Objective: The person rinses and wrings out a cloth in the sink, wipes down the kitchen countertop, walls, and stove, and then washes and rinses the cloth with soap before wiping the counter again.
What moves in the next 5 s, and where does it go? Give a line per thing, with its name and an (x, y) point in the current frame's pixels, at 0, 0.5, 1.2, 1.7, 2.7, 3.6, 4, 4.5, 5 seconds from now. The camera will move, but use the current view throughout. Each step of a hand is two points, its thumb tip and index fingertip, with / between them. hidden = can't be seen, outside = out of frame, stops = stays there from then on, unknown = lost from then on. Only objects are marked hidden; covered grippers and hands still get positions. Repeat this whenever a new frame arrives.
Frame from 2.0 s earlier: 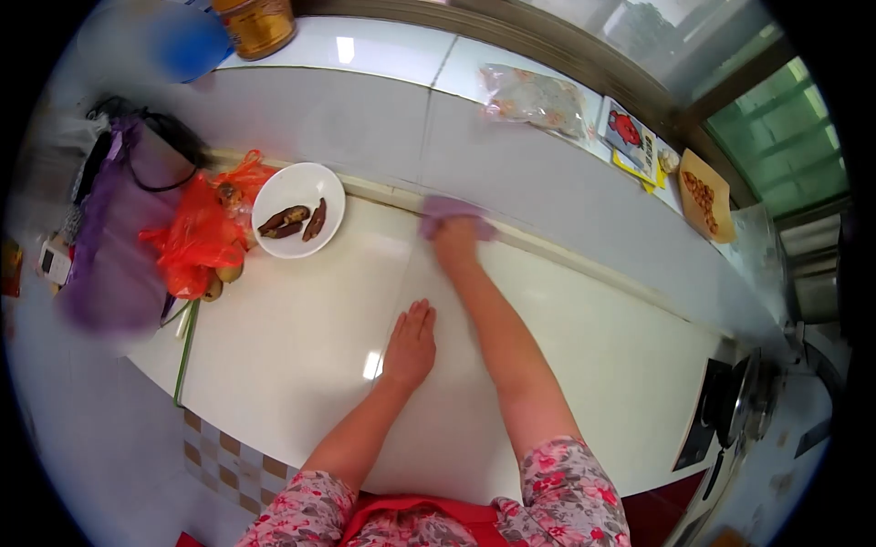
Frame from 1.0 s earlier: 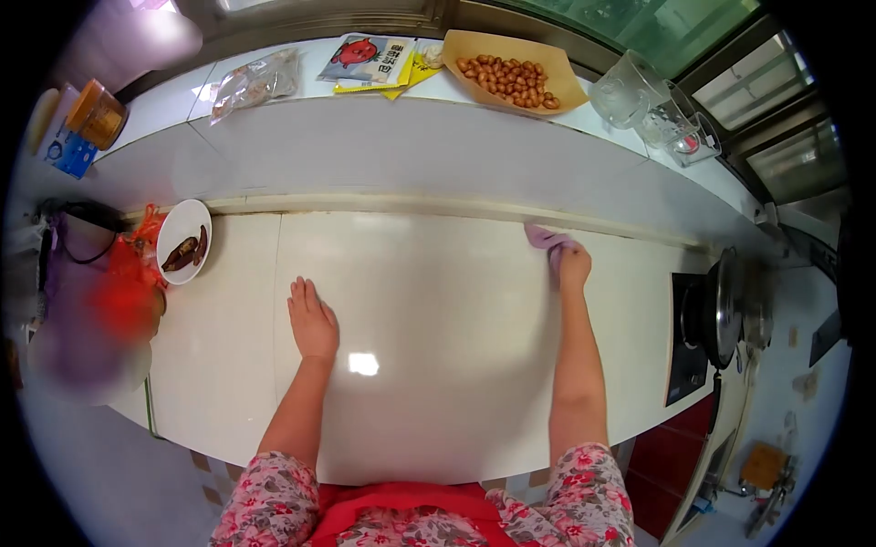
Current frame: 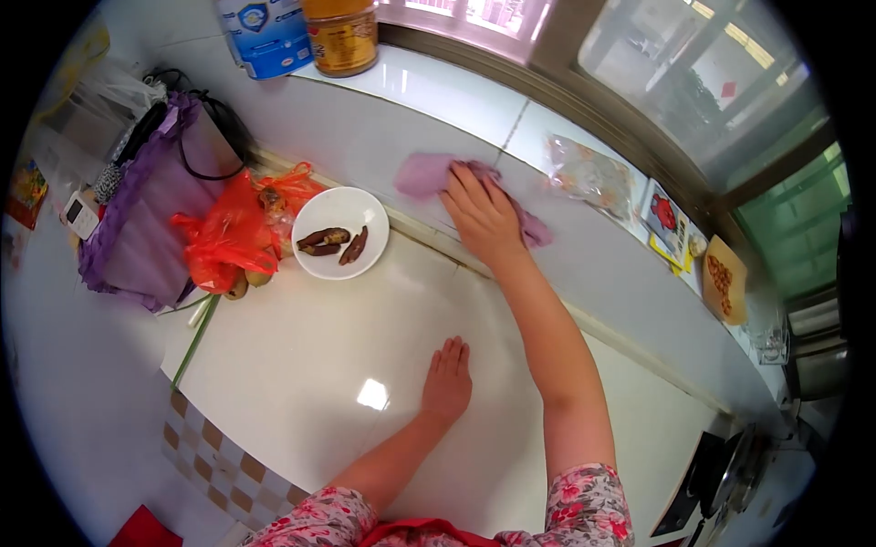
purple cleaning cloth: (463, 187) (432, 152) (557, 328) (594, 350) (633, 343) (651, 377) (570, 415) (609, 381) (581, 385)
left hand: (461, 371)/(460, 346) (461, 369)/(461, 344) (502, 357)/(513, 329) (585, 385)/(601, 362) (548, 399)/(559, 383) (550, 398)/(562, 380) (544, 404)/(553, 386) stops
right hand: (456, 204)/(447, 189) (433, 178)/(423, 157) (548, 352)/(549, 334) (585, 373)/(592, 351) (616, 341)/(623, 334) (641, 387)/(649, 375) (573, 421)/(571, 410) (616, 378)/(611, 373) (583, 400)/(580, 385)

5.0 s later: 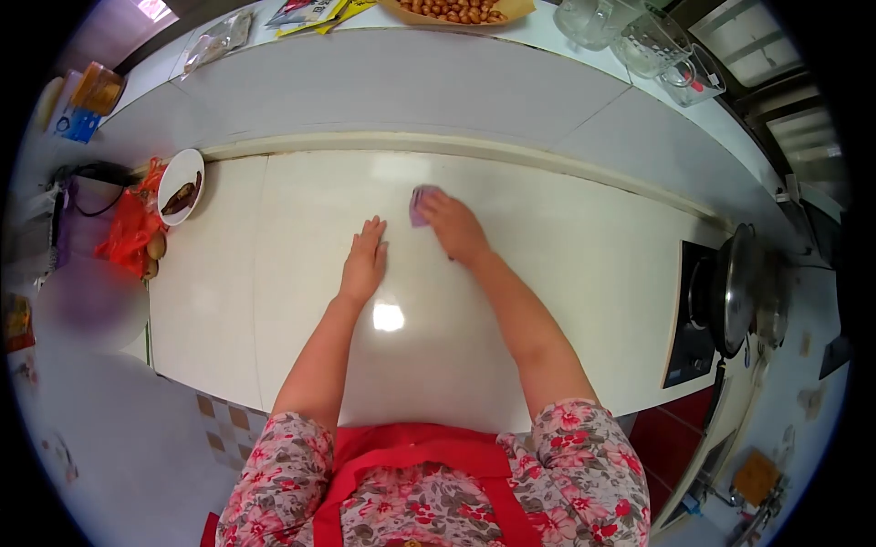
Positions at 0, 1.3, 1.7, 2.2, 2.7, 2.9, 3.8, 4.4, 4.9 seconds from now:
purple cleaning cloth: (424, 206) (499, 183) (287, 169) (438, 232) (651, 247) (566, 211) (524, 190) (433, 358) (487, 310)
left hand: (381, 247)/(383, 223) (362, 282)/(366, 257) (366, 282)/(368, 260) (362, 280)/(368, 256) (420, 273)/(413, 249) (421, 278)/(416, 253) (396, 330)/(392, 306) (442, 399)/(451, 396) (431, 431)/(445, 435)
right hand: (437, 222)/(424, 208) (492, 190)/(493, 177) (285, 172)/(278, 167) (441, 244)/(433, 237) (640, 248)/(649, 238) (564, 233)/(565, 214) (513, 209)/(517, 187) (450, 374)/(438, 370) (488, 329)/(479, 315)

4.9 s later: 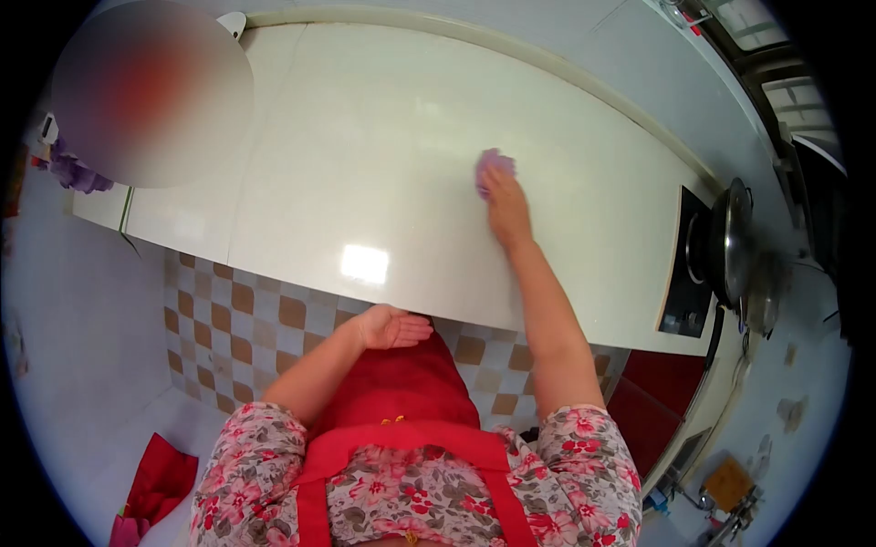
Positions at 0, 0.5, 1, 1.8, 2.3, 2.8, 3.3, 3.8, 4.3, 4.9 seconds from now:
purple cleaning cloth: (494, 171) (381, 317) (477, 182) (445, 310) (644, 332) (591, 345) (662, 279) (614, 212) (616, 390) (678, 471)
left hand: (413, 310)/(427, 323) (382, 297)/(391, 299) (384, 303)/(402, 312) (399, 320)/(416, 328) (546, 349)/(553, 356) (571, 340)/(582, 343) (594, 337)/(601, 342) (585, 313)/(593, 322) (656, 364)/(660, 371) (694, 458)/(689, 466)
right hand: (493, 192)/(485, 175) (392, 322)/(384, 307) (476, 192)/(483, 169) (452, 300)/(448, 281) (651, 334)/(659, 324) (595, 353)/(598, 342) (652, 277)/(672, 271) (612, 223)/(610, 203) (630, 373)/(623, 370) (678, 479)/(683, 470)

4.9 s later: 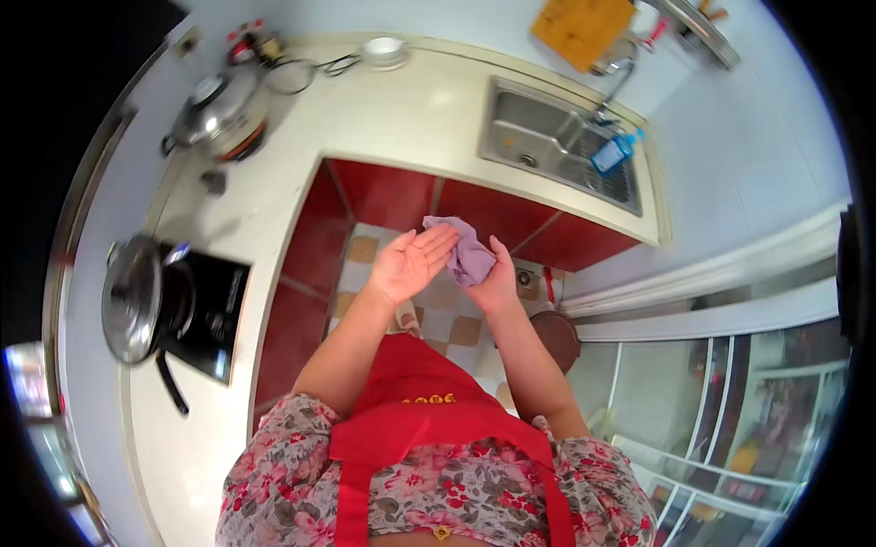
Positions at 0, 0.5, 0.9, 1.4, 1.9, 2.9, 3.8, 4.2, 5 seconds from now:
purple cleaning cloth: (464, 250) (570, 147) (581, 124) (570, 114) (560, 108) (564, 113) (558, 108) (561, 130) (560, 131)
left hand: (416, 229)/(447, 224) (548, 112)/(556, 117) (570, 121)/(569, 122) (563, 104)/(566, 105) (555, 103)/(560, 104) (568, 101)/(561, 105) (548, 103)/(547, 112) (555, 118)/(559, 124) (552, 120)/(554, 121)
right hand: (491, 237)/(465, 232) (578, 144)/(574, 141) (594, 114)/(588, 115) (605, 122)/(605, 120) (560, 111)/(553, 109) (563, 115)/(559, 114) (558, 99)/(554, 97) (558, 110)/(558, 115) (589, 116)/(587, 121)

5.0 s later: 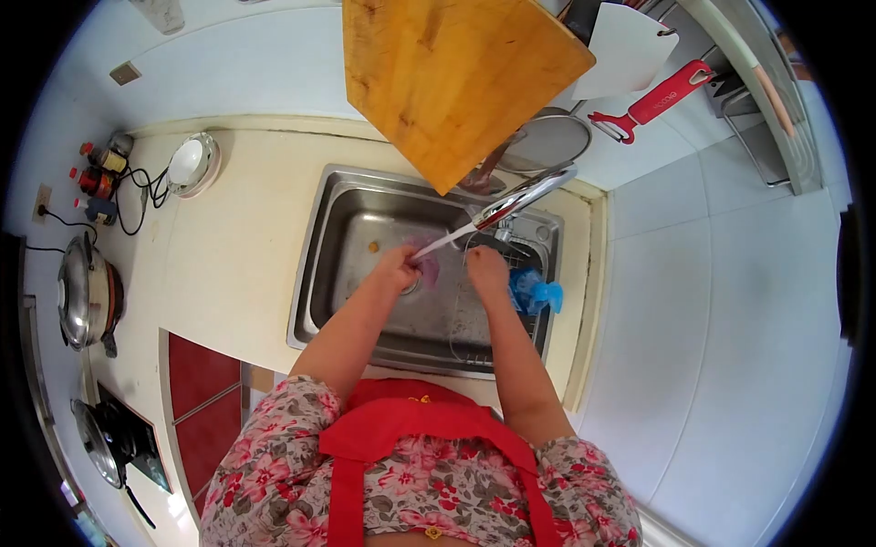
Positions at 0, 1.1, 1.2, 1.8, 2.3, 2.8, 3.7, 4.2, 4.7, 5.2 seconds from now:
purple cleaning cloth: (423, 265) (424, 256) (424, 261) (420, 270) (417, 278) (365, 309) (182, 525) (176, 533) (177, 521) outside
left hand: (413, 246)/(417, 245) (415, 260)/(425, 269) (404, 257)/(416, 265) (414, 256)/(414, 266) (412, 269)/(402, 272) (334, 302)/(328, 294) (193, 536)/(188, 538) outside (181, 525)/(171, 521) outside
right hand: (468, 249)/(468, 252) (414, 260)/(425, 242) (414, 257)/(422, 240) (420, 244)/(414, 255) (417, 247)/(408, 262) (356, 282)/(356, 278) (175, 517)/(170, 516) (163, 515)/(152, 509) (182, 521)/(167, 511) outside

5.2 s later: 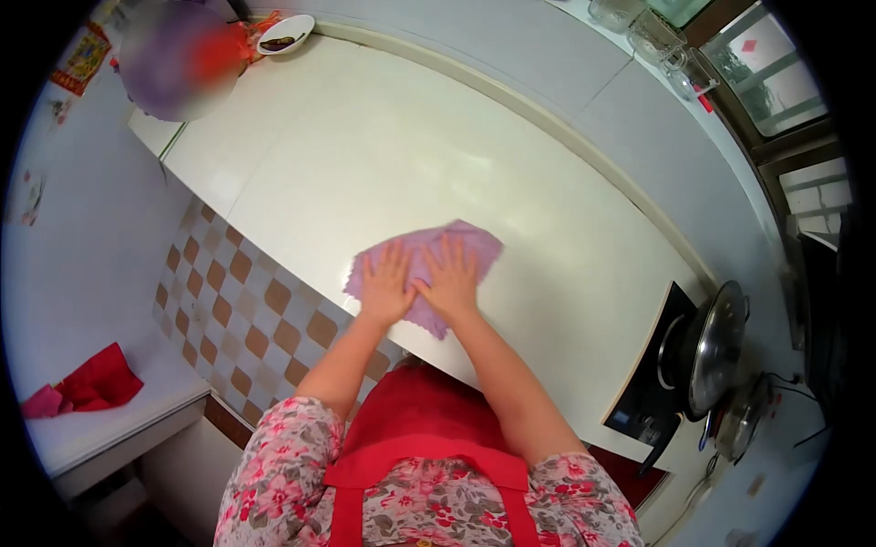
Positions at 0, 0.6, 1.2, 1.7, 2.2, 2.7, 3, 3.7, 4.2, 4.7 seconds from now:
purple cleaning cloth: (423, 273) (492, 286) (571, 193) (622, 307) (526, 350) (362, 276) (272, 212) (212, 125) (254, 98) (369, 94)
left hand: (414, 284)/(412, 250) (490, 300)/(497, 265) (569, 197)/(576, 168) (620, 319)/(635, 298) (507, 369)/(531, 345) (338, 310)/(361, 278) (263, 248)/(272, 213) (209, 133)/(209, 116) (252, 106)/(251, 90) (363, 98)/(365, 77)
right hand: (416, 279)/(427, 243) (493, 301)/(516, 274) (575, 197)/(594, 180) (617, 323)/(641, 315) (510, 370)/(546, 359) (353, 314)/(372, 281) (268, 251)/(277, 215) (206, 136)/(215, 113) (252, 101)/(262, 83) (368, 98)/(385, 81)

